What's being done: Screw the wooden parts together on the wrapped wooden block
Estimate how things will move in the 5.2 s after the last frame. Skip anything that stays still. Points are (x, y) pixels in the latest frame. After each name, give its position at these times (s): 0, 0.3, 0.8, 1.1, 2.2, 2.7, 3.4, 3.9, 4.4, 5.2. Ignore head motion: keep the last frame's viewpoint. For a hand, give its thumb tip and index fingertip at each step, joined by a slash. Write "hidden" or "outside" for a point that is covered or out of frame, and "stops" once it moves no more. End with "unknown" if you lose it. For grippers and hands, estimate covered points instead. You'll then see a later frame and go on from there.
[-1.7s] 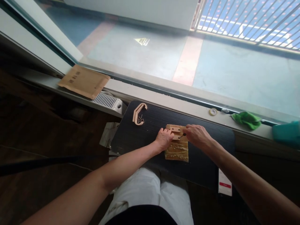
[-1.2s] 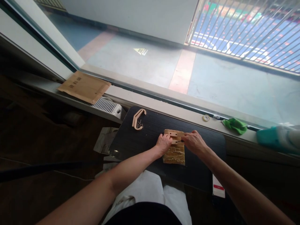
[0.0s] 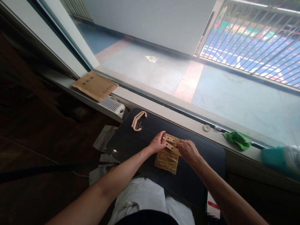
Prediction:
left hand: (165, 144)/(165, 132) (163, 145)/(162, 135) (165, 148)/(163, 141) (168, 150)/(168, 151) (171, 149)/(171, 149) stops
right hand: (180, 146)/(178, 148) (179, 147)/(179, 150) (178, 149)/(177, 153) (179, 151)/(178, 154) (177, 152)/(177, 155) (176, 150)/(176, 153) (179, 150)/(177, 151) stops

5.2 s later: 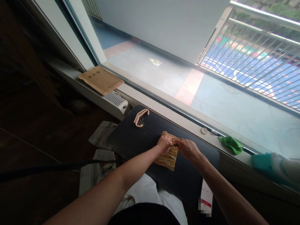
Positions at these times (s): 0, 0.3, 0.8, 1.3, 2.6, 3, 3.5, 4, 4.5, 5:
small dark screwdriver: (175, 145) (175, 145) (175, 144) (175, 144) (176, 145) (176, 145) (176, 145) (177, 150) (175, 153) (173, 154)
right hand: (179, 145)/(175, 146) (178, 145)/(177, 146) (179, 145)/(177, 146) (178, 145)/(176, 146) (180, 145)/(177, 147) (179, 145)/(177, 146) (178, 145)/(177, 147) (179, 152)/(177, 152) (177, 158)/(176, 158) (174, 160)/(173, 159)

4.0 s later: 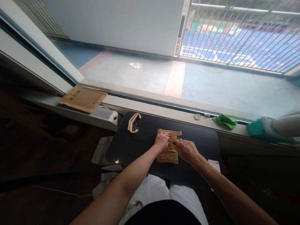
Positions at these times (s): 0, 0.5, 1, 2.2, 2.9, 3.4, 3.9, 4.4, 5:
right hand: (176, 144)/(175, 145) (178, 150)/(177, 151) (175, 153)/(175, 153) (176, 141)/(174, 142) (172, 138)/(171, 140) (174, 138)/(173, 139) stops

